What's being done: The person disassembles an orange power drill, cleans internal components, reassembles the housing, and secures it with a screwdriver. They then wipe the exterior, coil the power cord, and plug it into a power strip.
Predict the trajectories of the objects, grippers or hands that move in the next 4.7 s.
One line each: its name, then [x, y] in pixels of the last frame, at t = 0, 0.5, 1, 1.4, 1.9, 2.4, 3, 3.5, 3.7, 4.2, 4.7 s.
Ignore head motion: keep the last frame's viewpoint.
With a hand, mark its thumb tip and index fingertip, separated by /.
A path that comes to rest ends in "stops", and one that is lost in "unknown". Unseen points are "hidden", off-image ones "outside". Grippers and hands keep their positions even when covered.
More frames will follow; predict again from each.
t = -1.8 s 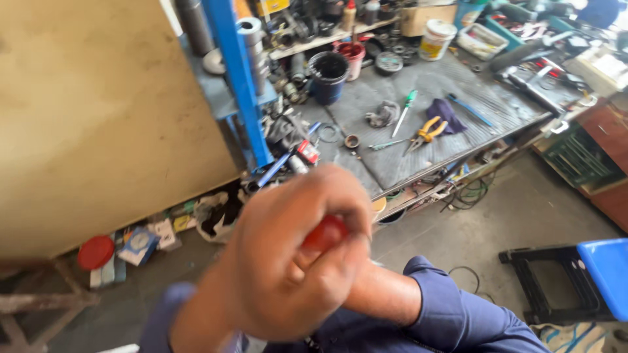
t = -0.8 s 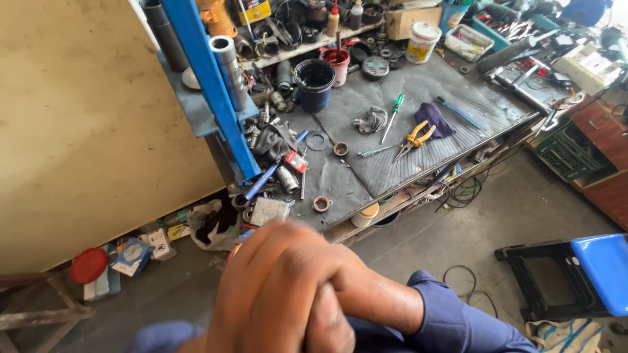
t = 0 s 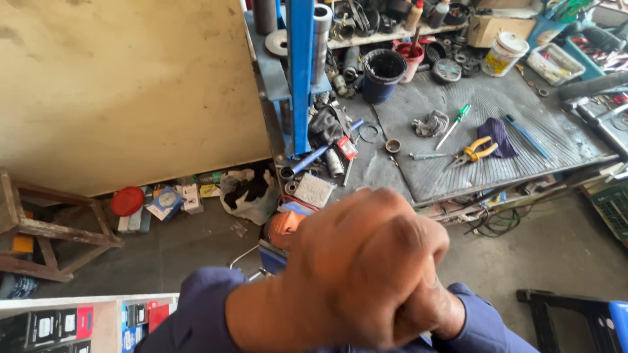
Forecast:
orange power drill: [285, 229] hidden hidden hidden hidden hidden [300, 221] [299, 224] [318, 223] [323, 238] [313, 235]
large orange-handled screwdriver: hidden hidden hidden hidden hidden hidden hidden hidden hidden [294, 275] [342, 186]
left hand: [404, 255]/[393, 241] [420, 225]/[409, 244] [384, 242]/[348, 263] [415, 244]/[392, 266] [383, 207]/[374, 216] [360, 233]/[341, 240] [339, 237]/[337, 239] [326, 244]/[329, 240] [322, 248]/[326, 242] [294, 252]/[303, 237] [393, 248]/[386, 247]
right hand: [339, 273]/[332, 261] [334, 255]/[330, 244] [337, 258]/[331, 249] [337, 255]/[331, 247] [339, 256]/[333, 245] [331, 255]/[330, 245] [334, 249]/[328, 237] [329, 258]/[329, 251] [353, 263]/[344, 244] [382, 280]/[378, 261] [377, 286]/[378, 261]

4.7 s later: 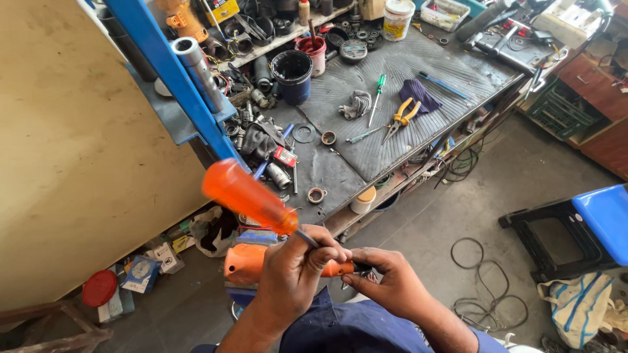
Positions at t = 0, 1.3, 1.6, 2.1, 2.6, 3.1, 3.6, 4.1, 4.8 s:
large orange-handled screwdriver: [265, 206] [402, 208] [353, 177] [430, 240] [440, 280] [435, 255] [333, 284] [329, 276] [352, 254]
left hand: [334, 247]/[331, 247] [365, 255]/[361, 238] [356, 264]/[346, 253] [346, 280]/[336, 267] [342, 274]/[335, 263] [332, 272]/[329, 252] stops
right hand: [348, 282]/[341, 257] [521, 220]/[396, 176] [449, 173]/[383, 191] [486, 198]/[421, 230] [581, 261]/[464, 272] [527, 250]/[439, 263] [519, 250]/[428, 263] [469, 216]/[408, 241] [433, 239]/[390, 248]

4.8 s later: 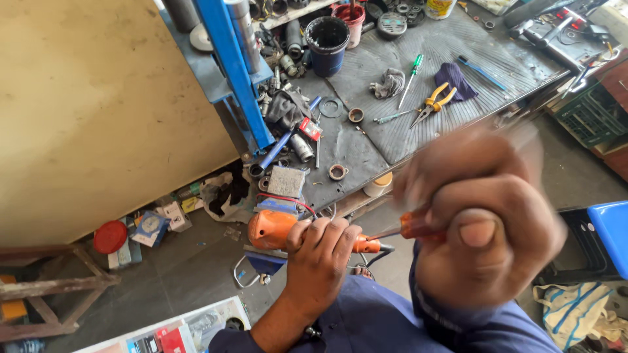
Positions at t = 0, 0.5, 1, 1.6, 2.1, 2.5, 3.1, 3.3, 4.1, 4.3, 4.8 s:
large orange-handled screwdriver: [417, 225] [428, 204] [441, 205] [424, 226] [426, 197] [391, 235] [406, 220] [452, 220] [411, 234] [439, 223] [403, 238]
left hand: [352, 248]/[354, 226] [351, 249]/[355, 226] [353, 245]/[356, 225] [353, 246]/[355, 226] [350, 245]/[355, 225] [358, 238]/[354, 226] [354, 243]/[357, 227] [352, 241]/[356, 225] [352, 245]/[354, 225] [354, 244]/[356, 226] [354, 233]/[347, 231]
right hand: [524, 216]/[455, 224] [547, 164]/[468, 181] [561, 162]/[492, 165] [573, 164]/[497, 179] [532, 147]/[473, 171] [597, 176]/[508, 210] [568, 150]/[470, 176] [594, 197]/[515, 194] [572, 208]/[524, 226] [596, 204]/[522, 197] outside/[541, 250]

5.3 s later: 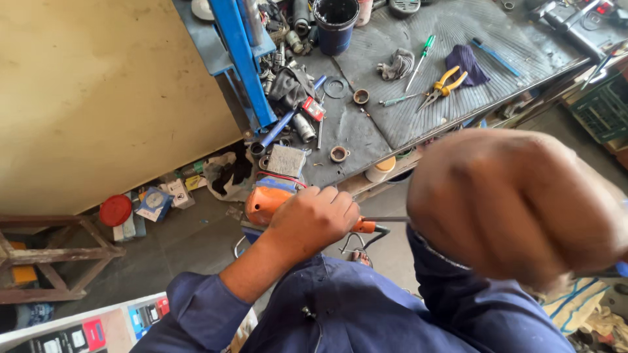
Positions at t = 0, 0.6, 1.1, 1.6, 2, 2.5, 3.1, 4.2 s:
orange power drill: [269, 206] [267, 205] [268, 205] [269, 204] [269, 205] [326, 223] [282, 202] [304, 204]
large orange-handled screwdriver: [394, 219] [407, 201] [487, 191] [388, 194] [456, 180] [318, 201] [239, 256] [238, 273]
left hand: [343, 218]/[338, 218] [346, 216]/[340, 217] [348, 217]/[340, 218] [345, 216]/[338, 219] [361, 220]/[345, 217] [286, 174]/[265, 139] [257, 234]/[260, 221] [241, 249]/[224, 231]
right hand: outside/[546, 239] outside/[519, 182] outside/[553, 210] [562, 140]/[497, 169] [607, 143]/[534, 139] [386, 205]/[375, 177] [312, 200]/[318, 219] [349, 230]/[328, 220]

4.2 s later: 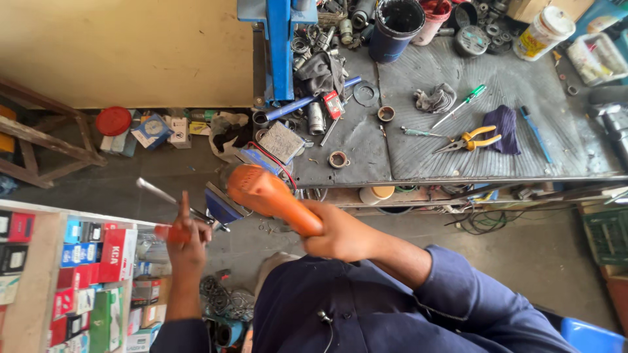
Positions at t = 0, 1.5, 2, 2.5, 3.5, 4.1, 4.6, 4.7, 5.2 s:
orange power drill: [270, 196] [530, 189] [524, 164] [552, 150] [565, 164] [569, 173] [567, 175] [567, 175] [563, 170]
large orange-handled screwdriver: [177, 234] [457, 166] [445, 160] [505, 179] [574, 234] [589, 242] [592, 248] [591, 249] [577, 242]
left hand: [190, 213]/[184, 187] [481, 197]/[458, 179] [472, 185]/[444, 179] [517, 185]/[498, 188] [564, 216]/[522, 212] [559, 213]/[527, 211] [554, 215]/[530, 214] [551, 215]/[530, 214] [544, 213]/[524, 213]
right hand: [303, 243]/[287, 224] [614, 242]/[582, 228] [612, 193]/[586, 187] outside/[614, 158] outside/[627, 159] outside/[621, 167] [624, 165]/[616, 170] [626, 165]/[617, 170] outside/[618, 166]

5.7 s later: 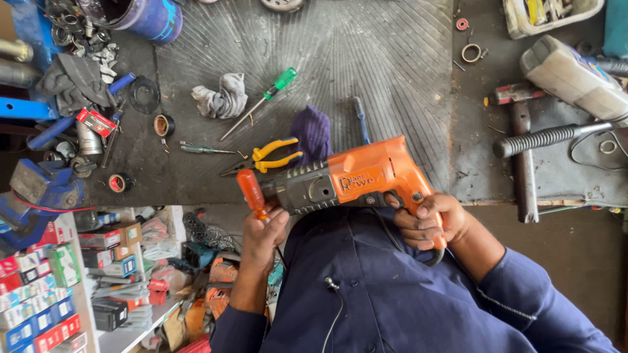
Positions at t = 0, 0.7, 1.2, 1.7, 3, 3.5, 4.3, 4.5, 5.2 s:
orange power drill: [339, 180] [309, 156] [325, 157] [317, 150] [291, 153] [286, 138] [291, 138] [291, 135] [283, 145]
large orange-handled screwdriver: [254, 196] [233, 154] [160, 128] [170, 136] stops
grey rag: [221, 97] [221, 97] [221, 97] [220, 93] [264, 207] [275, 173] [272, 174] [282, 178] [292, 187]
green-handled screwdriver: [266, 97] [266, 97] [266, 97] [266, 97] [266, 97] [266, 97] [222, 69] [207, 162] [265, 190]
left hand: [284, 216]/[278, 217] [246, 173]/[238, 173] [176, 151]/[157, 127] [215, 107]/[200, 104] [237, 193]/[230, 191] [261, 151]/[260, 146] [238, 88]/[243, 79] [224, 168]/[221, 159] [280, 183]/[282, 176]
right hand: [423, 212]/[399, 206] [357, 197]/[368, 183] [359, 187]/[393, 162] [349, 183]/[380, 156] [309, 212]/[311, 203] [305, 157]/[304, 142] [304, 157]/[310, 147] [304, 154]/[311, 146] [306, 146]/[313, 134]

